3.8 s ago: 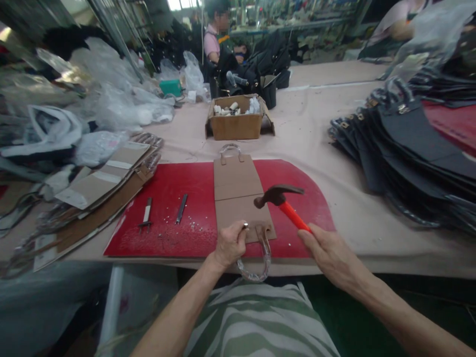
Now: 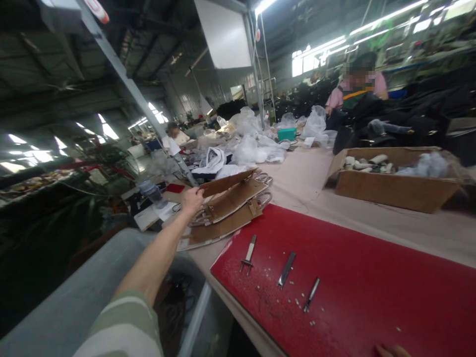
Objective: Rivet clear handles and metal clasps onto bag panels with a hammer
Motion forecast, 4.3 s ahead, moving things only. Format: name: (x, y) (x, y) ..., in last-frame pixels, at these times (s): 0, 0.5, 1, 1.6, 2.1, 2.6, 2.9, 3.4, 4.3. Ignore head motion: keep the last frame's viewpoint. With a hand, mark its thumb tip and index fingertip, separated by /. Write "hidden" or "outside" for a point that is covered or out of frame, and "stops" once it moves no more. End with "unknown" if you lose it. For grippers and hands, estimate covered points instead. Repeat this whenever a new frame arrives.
tan bag panel with handles: (226, 182) (317, 238) outside outside (446, 334) (422, 336) stops
two-pronged metal punch: (249, 254) (249, 254) (249, 254) (249, 254) (249, 254) (249, 254) (249, 254) (249, 254) (267, 264)
left hand: (202, 191)/(202, 195) (258, 230)/(250, 240) outside (238, 332)/(226, 332) (418, 211)/(410, 181) (295, 273)/(289, 273) (278, 271)/(270, 276) (289, 283)/(279, 286) (281, 281)/(281, 277)

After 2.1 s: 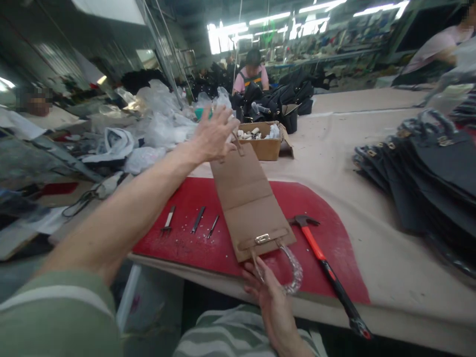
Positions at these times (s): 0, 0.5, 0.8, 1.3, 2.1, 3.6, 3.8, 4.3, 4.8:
tan bag panel with handles: (249, 203) (252, 213) (252, 213) (252, 213) (252, 213) (256, 217) (256, 218) (253, 217) (249, 221)
two-pronged metal punch: (169, 220) (169, 220) (169, 220) (169, 220) (176, 214) (220, 228) (218, 230) (214, 232) (220, 236)
left hand: (235, 147)/(233, 131) (199, 212)/(197, 215) (190, 218)/(186, 225) (199, 223)/(194, 228) (184, 219)/(186, 217) (229, 233)/(232, 233) (226, 234)/(230, 235) (226, 238)/(228, 237) (231, 244)/(232, 241)
right hand: (267, 269)/(258, 256) (259, 275)/(244, 286) (257, 272)/(240, 286) (255, 273)/(241, 284) (253, 283)/(254, 269) (240, 259)/(239, 273) (239, 260)/(237, 268) (237, 257)/(234, 258) (235, 262)/(233, 277)

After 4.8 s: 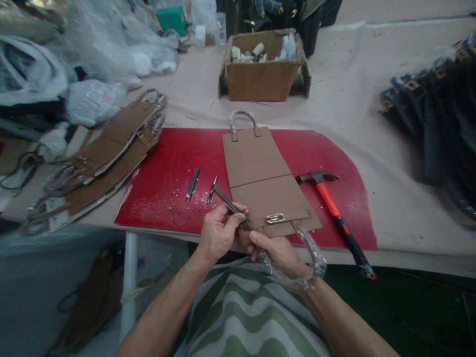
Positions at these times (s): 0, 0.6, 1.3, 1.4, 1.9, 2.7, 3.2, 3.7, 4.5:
claw hammer with red and black handle: (336, 213) (336, 213) (336, 213) (336, 213) (336, 213) (346, 224) (370, 217) (355, 217) (350, 214)
tan bag panel with handles: (261, 181) (261, 186) (258, 170) (258, 167) (262, 171) stops
two-pronged metal punch: (228, 203) (223, 208) (232, 181) (234, 180) (244, 197) (248, 203) (247, 202) (246, 205) (241, 188)
left hand: (245, 213)/(244, 209) (242, 217)/(241, 213) (241, 195)/(245, 192) (242, 193)/(246, 191) (246, 207)/(251, 203) (248, 211)/(252, 208) (248, 211)/(252, 208) (248, 211)/(252, 207) (255, 196)/(255, 192)
right hand: (251, 232)/(247, 245) (252, 246)/(251, 259) (251, 211)/(245, 222) (253, 207)/(244, 211) (265, 239)/(254, 238) (334, 217)/(338, 223) (337, 233)/(341, 242) (348, 207)/(352, 224) (297, 204)/(298, 205)

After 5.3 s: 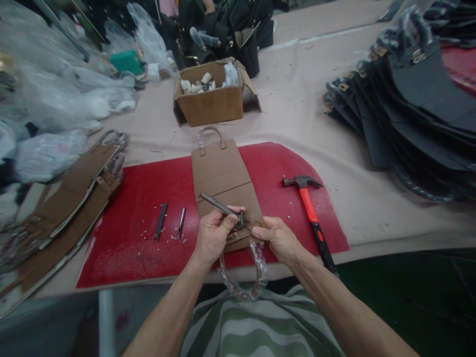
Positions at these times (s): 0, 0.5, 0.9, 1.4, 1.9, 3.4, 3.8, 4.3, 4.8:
claw hammer with red and black handle: (312, 218) (312, 218) (312, 218) (312, 218) (312, 218) (312, 218) (313, 219) (323, 229) (309, 220)
two-pronged metal punch: (222, 206) (224, 207) (230, 208) (228, 212) (228, 214) (237, 225) (238, 228) (247, 230) (248, 229)
left hand: (236, 214)/(239, 210) (240, 215)/(242, 211) (244, 216)/(246, 212) (243, 220)/(245, 215) (243, 224)/(245, 219) (244, 233)/(247, 226) (246, 236)/(249, 229) (248, 238)/(252, 235) (248, 239)/(253, 236)
right hand: (252, 230)/(254, 234) (251, 230)/(256, 233) (255, 246)/(254, 236) (254, 247)/(256, 246) (250, 245)/(255, 251) (260, 246)/(259, 255) (304, 234)/(308, 226) (318, 220)/(320, 232) unknown

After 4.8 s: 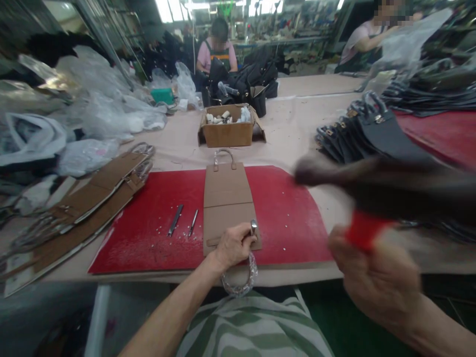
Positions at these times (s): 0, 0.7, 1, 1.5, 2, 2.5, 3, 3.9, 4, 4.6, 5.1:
claw hammer with red and black handle: (302, 228) (290, 222) stops
two-pronged metal punch: (254, 228) (253, 227) (187, 200) (155, 214) stops
flat dark metal chisel punch: (175, 220) (175, 220) (175, 220) (175, 220) (175, 220) (175, 220) (175, 220) (178, 214) (179, 213) (188, 215) (214, 225)
left hand: (252, 239)/(256, 237) (252, 234)/(255, 232) (197, 206)/(197, 212) (204, 235)/(204, 231) (212, 250)/(218, 247) (206, 251)/(217, 250) (213, 249)/(221, 242) (177, 220)/(169, 220) (176, 220)/(169, 221) (193, 218)/(191, 217) (219, 228)/(216, 225)

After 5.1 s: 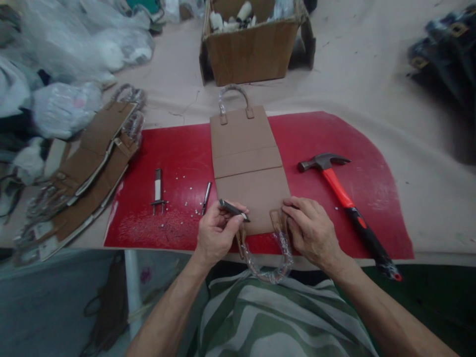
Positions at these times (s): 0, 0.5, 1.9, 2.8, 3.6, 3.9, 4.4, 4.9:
claw hammer with red and black handle: (348, 204) (348, 204) (348, 204) (348, 204) (346, 219) (378, 218) (346, 244) hidden
flat dark metal chisel punch: (234, 209) (234, 210) (239, 214) (242, 214) (251, 218) stops
left hand: (241, 215)/(237, 208) (242, 216)/(242, 207) (246, 219)/(246, 212) (249, 219)/(252, 214) (253, 225)/(258, 219) stops
right hand: (290, 218)/(280, 211) (291, 218)/(281, 211) (292, 217)/(283, 212) (292, 218)/(283, 213) (335, 222)/(337, 217) (367, 211)/(367, 226) (339, 259)/(357, 276) unknown

